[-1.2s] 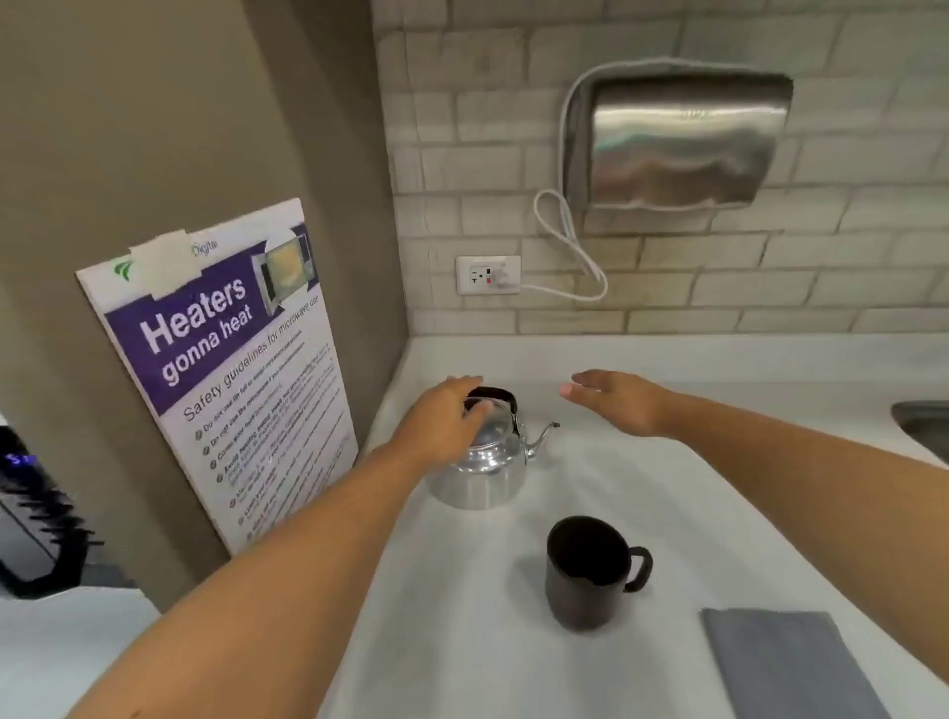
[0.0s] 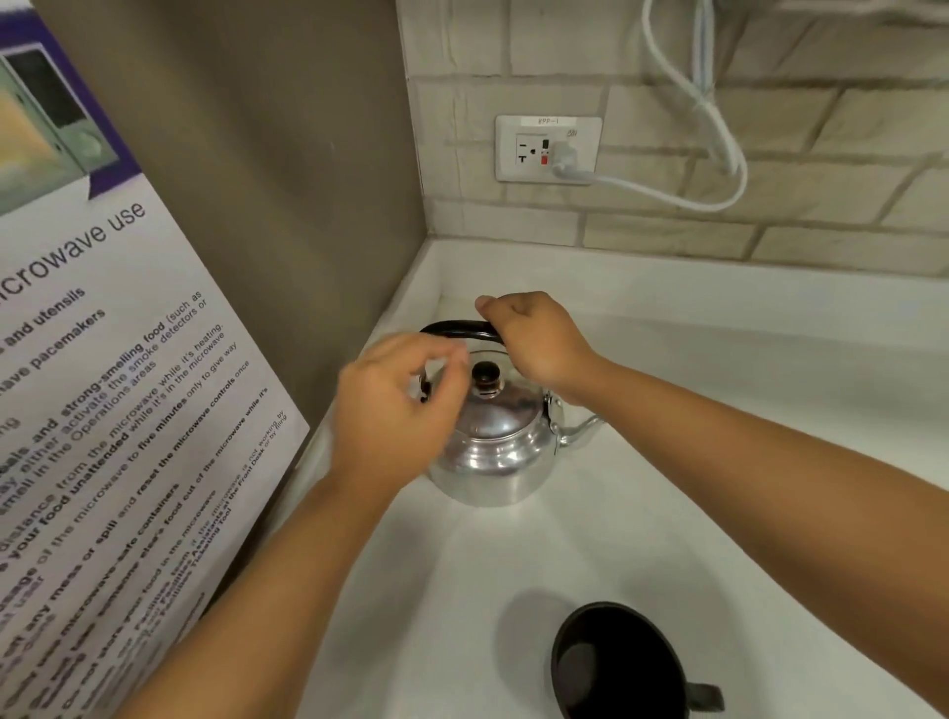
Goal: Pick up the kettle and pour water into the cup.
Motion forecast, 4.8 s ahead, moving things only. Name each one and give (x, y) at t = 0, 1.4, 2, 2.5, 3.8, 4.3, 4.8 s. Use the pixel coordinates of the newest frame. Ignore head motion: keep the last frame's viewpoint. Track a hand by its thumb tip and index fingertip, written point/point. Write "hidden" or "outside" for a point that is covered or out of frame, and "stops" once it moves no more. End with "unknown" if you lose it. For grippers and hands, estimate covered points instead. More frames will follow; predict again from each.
silver kettle with black handle: (491, 426) outside outside outside outside outside (471, 541)
left hand: (453, 351)/(461, 345) (325, 407)/(263, 564) (490, 492)/(423, 595) (544, 480)/(482, 580) (550, 448)/(474, 542) (382, 437)/(321, 562) (420, 297)/(386, 357)
right hand: (480, 292)/(519, 332) (705, 628)/(688, 690) (713, 627)/outside (715, 631)/outside (717, 630)/outside (714, 631)/outside (727, 385)/(727, 446)

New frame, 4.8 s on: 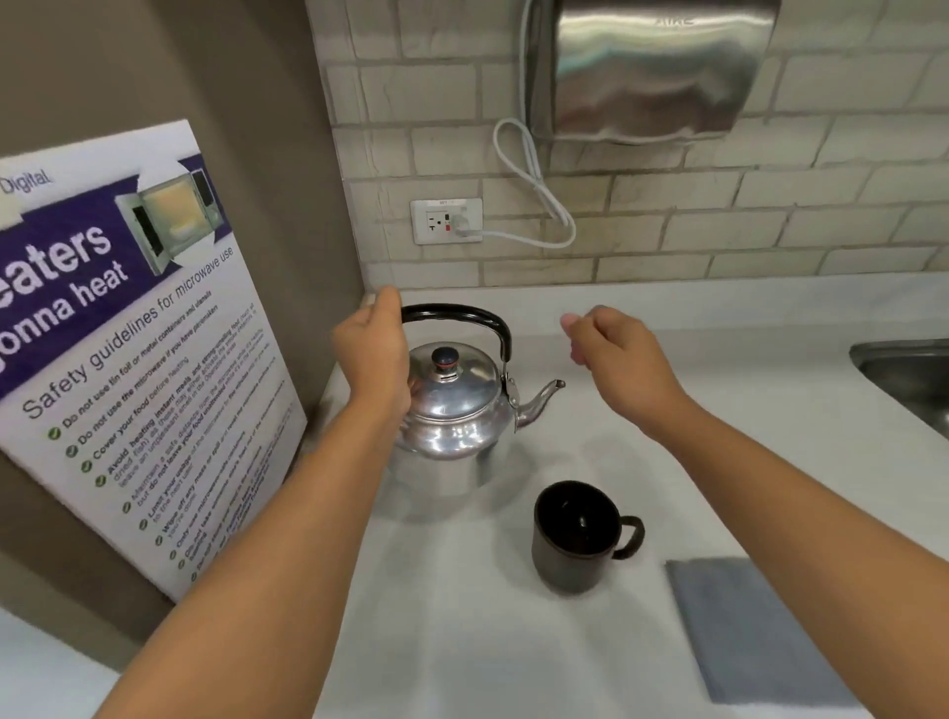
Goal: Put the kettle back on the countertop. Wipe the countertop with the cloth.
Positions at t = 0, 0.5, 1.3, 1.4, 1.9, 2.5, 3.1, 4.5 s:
silver kettle with black handle: (451, 415) (456, 395) (451, 406) stops
gray cloth: (759, 630) (759, 630) (759, 630) (759, 630) (759, 630) (776, 628) (564, 455) (446, 614)
left hand: (394, 299)/(381, 330) (409, 329)/(404, 348) (438, 325)/(409, 365) (441, 331)/(407, 373) (422, 313)/(392, 328) (494, 569)/(461, 515) (495, 558)/(465, 508) (496, 615)/(476, 552)
right hand: (567, 314)/(579, 353) (477, 318)/(489, 339) (466, 329)/(477, 342) (473, 347)/(469, 337) (485, 306)/(502, 332) (682, 615)/(687, 561) (539, 483)/(514, 449) (619, 697)/(593, 613)

